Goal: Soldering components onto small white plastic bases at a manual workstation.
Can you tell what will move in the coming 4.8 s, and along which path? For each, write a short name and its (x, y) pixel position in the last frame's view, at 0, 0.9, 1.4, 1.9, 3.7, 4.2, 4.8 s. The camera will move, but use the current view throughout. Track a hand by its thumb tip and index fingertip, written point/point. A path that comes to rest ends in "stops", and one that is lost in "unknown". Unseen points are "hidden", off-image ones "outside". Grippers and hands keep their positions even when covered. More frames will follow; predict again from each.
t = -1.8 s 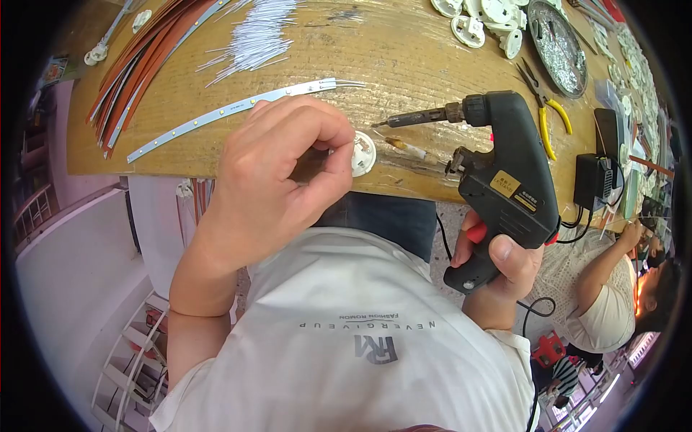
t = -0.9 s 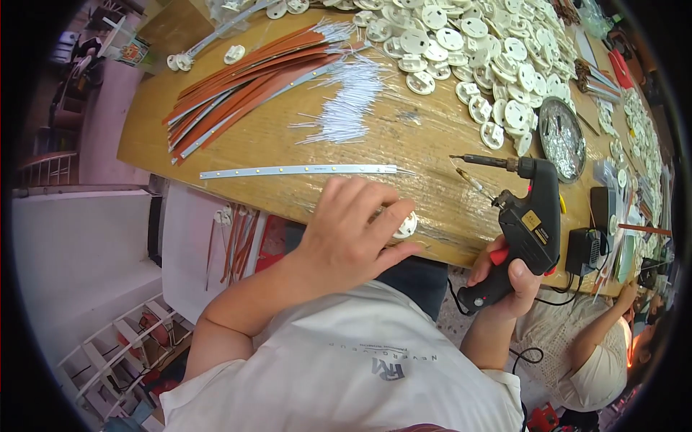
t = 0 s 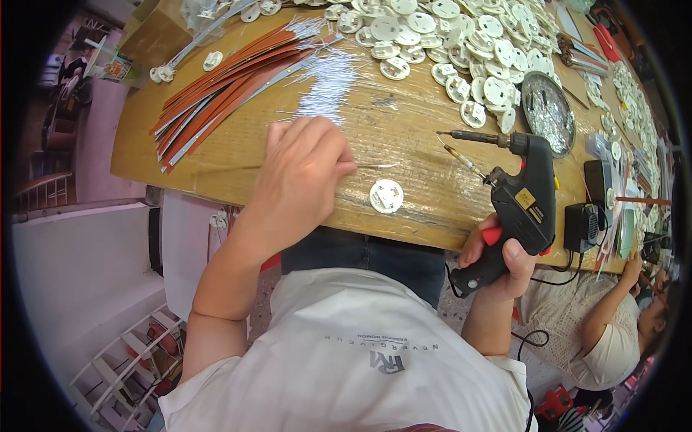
black soldering gun: (524, 198) (486, 219) (502, 213) (481, 270) hidden (493, 272) (497, 267)
LED strip with lead wires: (259, 167) (366, 249) (357, 257) hidden hidden hidden hidden
left hand: (348, 166)/(341, 161) (394, 250)/(401, 235) (386, 246)/(387, 238) (370, 214)/(373, 214) stops
right hand: (513, 241)/(488, 214) (412, 252)/(427, 208) (425, 251)/(439, 209) (464, 293)/(466, 274) unknown

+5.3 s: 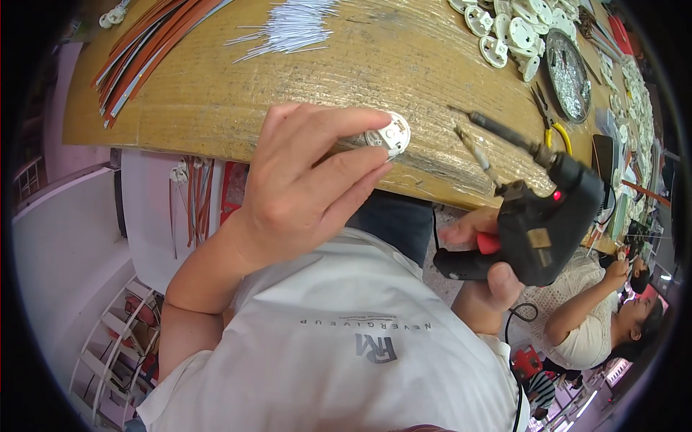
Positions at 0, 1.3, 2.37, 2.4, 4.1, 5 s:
black soldering gun: (541, 221) (513, 149) (535, 159) (534, 159) (533, 192) (474, 212)
round white plastic base: (389, 134) (386, 143) (392, 143) (392, 144) (374, 146) (375, 147)
left hand: (367, 167)/(379, 154) (362, 142)/(369, 139) (360, 131)/(368, 127) (360, 131)/(368, 128) (346, 135)/(349, 138) (351, 140)/(351, 140)
right hand: (485, 280)/(479, 212) (482, 209)/(444, 155) (508, 209)/(468, 159) (508, 209)/(468, 159) (505, 250)/(460, 191) (452, 260)/(445, 213)

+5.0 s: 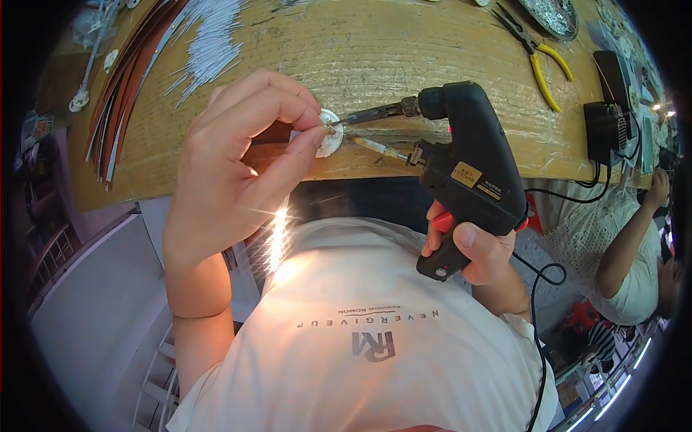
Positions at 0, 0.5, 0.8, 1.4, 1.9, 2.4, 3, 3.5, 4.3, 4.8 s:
black soldering gun: (474, 171) (477, 169) (485, 168) (565, 133) (561, 101) (566, 100) (514, 108) (506, 110) (584, 100) (576, 91)
LED strip with lead wires: (279, 229) (281, 230) (287, 229) (282, 234) (277, 241) (281, 209) (288, 208) (298, 209) (160, 246) hidden
round white plastic base: (327, 133) (328, 130) (334, 128) (329, 131) (323, 129) (315, 123) (363, 159) (375, 173) (180, 223) hidden
left hand: (304, 134)/(303, 134) (304, 131)/(306, 130) (312, 129)/(314, 128) (316, 139)/(309, 133) (322, 150)/(298, 121) (324, 155)/(297, 149) (349, 184)/(329, 179) (363, 190)/(342, 195) (174, 237)/(163, 244) (231, 269)/(213, 237)
right hand: (458, 232)/(442, 179) (463, 231)/(441, 181) (474, 229)/(450, 180) (545, 211)/(491, 141) (546, 170)/(491, 111) (549, 164)/(498, 104) (476, 198)/(414, 122) (481, 195)/(418, 128) (578, 149)/(526, 93) (565, 133)/(510, 85)

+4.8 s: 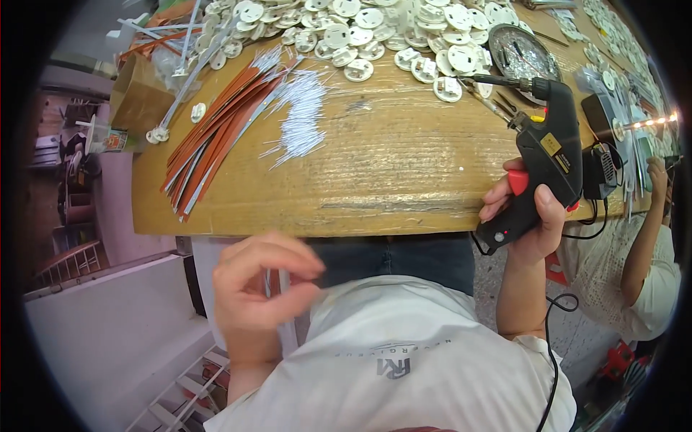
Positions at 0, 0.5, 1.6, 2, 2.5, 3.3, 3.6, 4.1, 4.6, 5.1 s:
black soldering gun: (549, 148) (545, 154) (520, 150) (511, 154) (521, 142) (484, 139) (482, 149) (477, 156) stops
assembled LED strip lamp with white base: (651, 122) (651, 122) (651, 122) (651, 122) (651, 122) (651, 122) (646, 100) (644, 103) (646, 102) (641, 97)
left hand: (306, 294)/(294, 272) (305, 425)/(359, 411) outside/(552, 420) (540, 430)/(562, 418) (524, 408)/(554, 392) (629, 105)/(619, 81) (628, 118)/(616, 99) (629, 109)/(617, 94) (628, 111)/(618, 103) (620, 110)/(608, 83)
right hand: (542, 185)/(502, 158) (534, 193)/(500, 161) (507, 186)/(485, 160) (499, 191)/(483, 170) (514, 177)/(490, 152) (476, 176)/(463, 178) (473, 187)/(462, 183) (474, 194)/(459, 178) (476, 194)/(463, 180) (471, 191)/(460, 179)

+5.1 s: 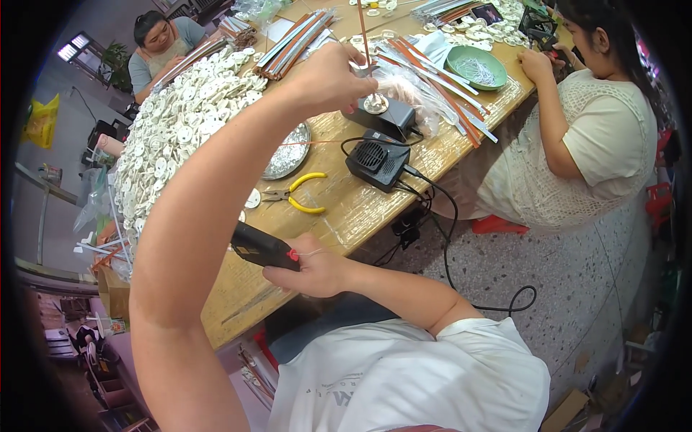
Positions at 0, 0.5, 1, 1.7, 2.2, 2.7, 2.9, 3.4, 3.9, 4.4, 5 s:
black soldering gun: (263, 247) (258, 241) (268, 238) (299, 208) (307, 204) (301, 198) (300, 195) (302, 195) (303, 195) (299, 195) (287, 210)
round white plastic base: hidden hidden hidden (219, 164) (228, 225) (244, 289) (240, 290) (244, 292) stops
left hand: (373, 83)/(359, 70) (242, 144)/(243, 131) (168, 195)/(167, 173) (217, 177)/(212, 162) (197, 188)/(198, 188) (236, 287)/(233, 280) (245, 299)/(229, 278) (253, 302)/(233, 276) (255, 305)/(238, 287) (251, 301)/(234, 295) (233, 296)/(231, 301)
right hand: (268, 274)/(267, 268) (270, 273)/(270, 268) (278, 270)/(275, 265) (298, 238)/(291, 227) (301, 235)/(297, 224) (302, 236)/(300, 223) (304, 233)/(302, 220) (307, 230)/(304, 219) (308, 230)/(305, 218) (307, 229)/(303, 216) (285, 245)/(289, 231)

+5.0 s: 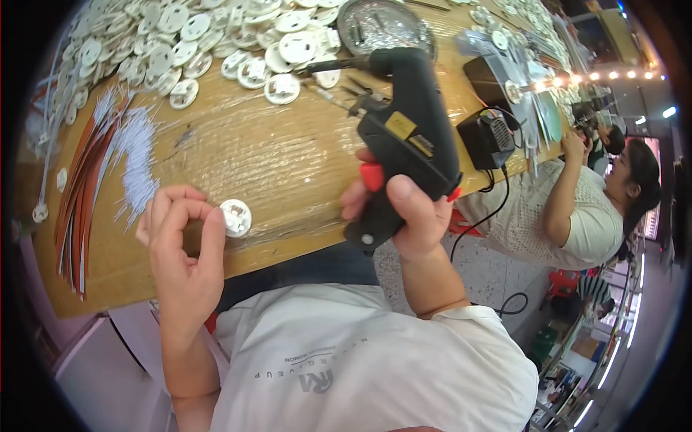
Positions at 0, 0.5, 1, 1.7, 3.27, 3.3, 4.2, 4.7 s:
black soldering gun: (409, 130) (371, 137) (356, 121) (359, 129) (420, 127) (413, 128) (351, 123) (349, 138)
assembled LED strip lamp with white base: (592, 78) (592, 78) (592, 78) (592, 78) (592, 78) (592, 78) (592, 78) (571, 78)
left hand: (216, 216)/(209, 224) (215, 217)/(209, 220) (201, 203)/(197, 210) (222, 220)/(213, 209) (265, 236)/(256, 213) (260, 236)/(246, 210) (535, 79)/(524, 49) (542, 82)/(525, 60)
right hand: (399, 178)/(368, 150) (358, 183)/(345, 172) (340, 175)/(329, 167) (342, 179)/(333, 173) (408, 167)/(377, 145) (402, 167)/(373, 145) (339, 167)/(330, 174) (340, 180)/(337, 188)

